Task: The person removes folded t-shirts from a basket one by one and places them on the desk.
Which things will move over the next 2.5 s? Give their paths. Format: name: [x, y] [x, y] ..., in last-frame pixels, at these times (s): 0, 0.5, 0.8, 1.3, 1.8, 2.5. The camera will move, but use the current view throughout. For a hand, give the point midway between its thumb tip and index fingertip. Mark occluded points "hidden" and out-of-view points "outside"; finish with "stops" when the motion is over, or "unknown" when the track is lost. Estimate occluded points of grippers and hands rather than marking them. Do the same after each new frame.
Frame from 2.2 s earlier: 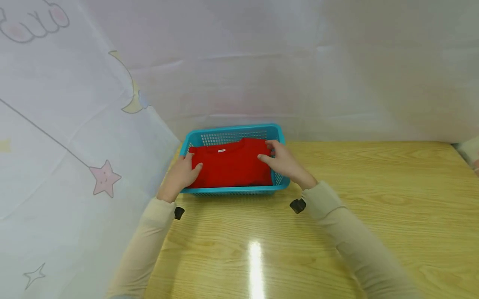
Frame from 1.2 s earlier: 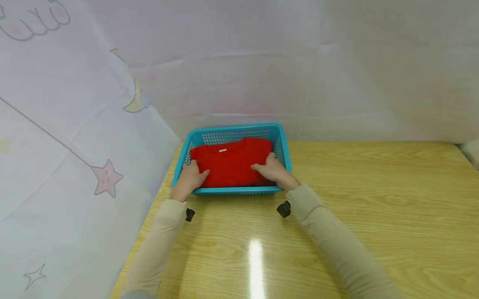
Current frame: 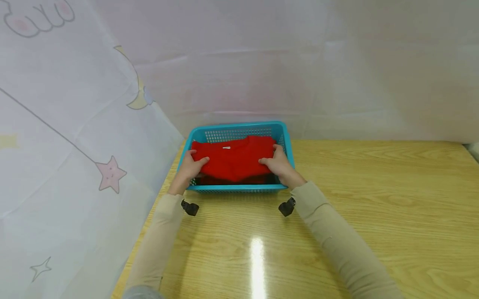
left hand: [206, 154] [213, 155] [213, 158] [213, 158] [211, 152] [212, 142]

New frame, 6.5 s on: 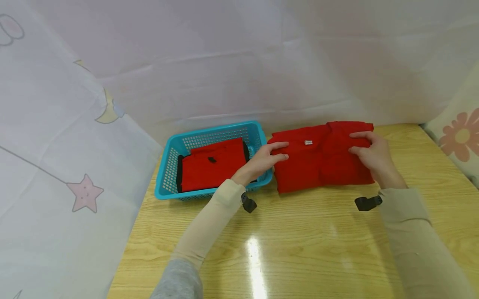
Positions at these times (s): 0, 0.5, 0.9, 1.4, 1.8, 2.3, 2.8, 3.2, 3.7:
left hand: [294, 149] [295, 150] [295, 150] [295, 149] [293, 147] [290, 147] [283, 149] [274, 149] [254, 147]
right hand: [355, 141] [354, 144] [354, 144] [357, 143] [356, 141] [354, 139] [353, 139] [345, 139] [327, 138]

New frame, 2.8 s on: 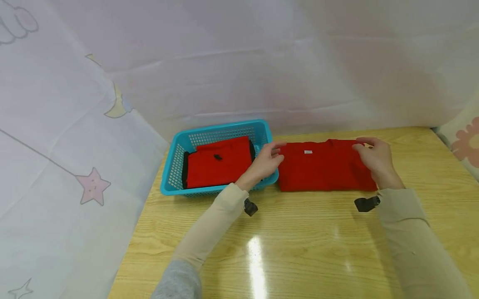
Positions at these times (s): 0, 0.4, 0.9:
left hand: [290, 149] [281, 148] [261, 146]
right hand: [362, 140] [353, 141] [336, 139]

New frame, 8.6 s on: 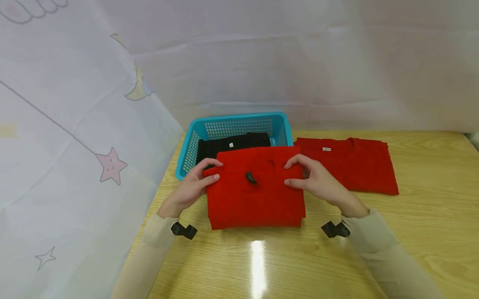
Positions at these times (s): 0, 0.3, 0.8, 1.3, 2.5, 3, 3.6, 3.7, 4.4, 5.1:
red folded t-shirt with black tag: [255, 189] [255, 197] [256, 218] [254, 223] stops
left hand: [224, 170] [225, 183] [230, 204] [233, 207] [235, 203] [236, 202] [233, 199] [229, 197] [203, 150] [212, 151]
right hand: [291, 176] [292, 186] [292, 207] [289, 213] [287, 210] [288, 211] [291, 210] [294, 209] [291, 158] [261, 155]

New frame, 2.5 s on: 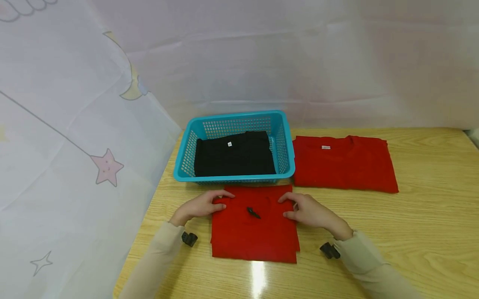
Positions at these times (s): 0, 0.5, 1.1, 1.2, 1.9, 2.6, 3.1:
left hand: [234, 203] [235, 202] [232, 200] [228, 197] [201, 150] [210, 151] [213, 152]
right hand: [286, 210] [288, 210] [291, 210] [294, 208] [291, 157] [260, 155] [264, 153]

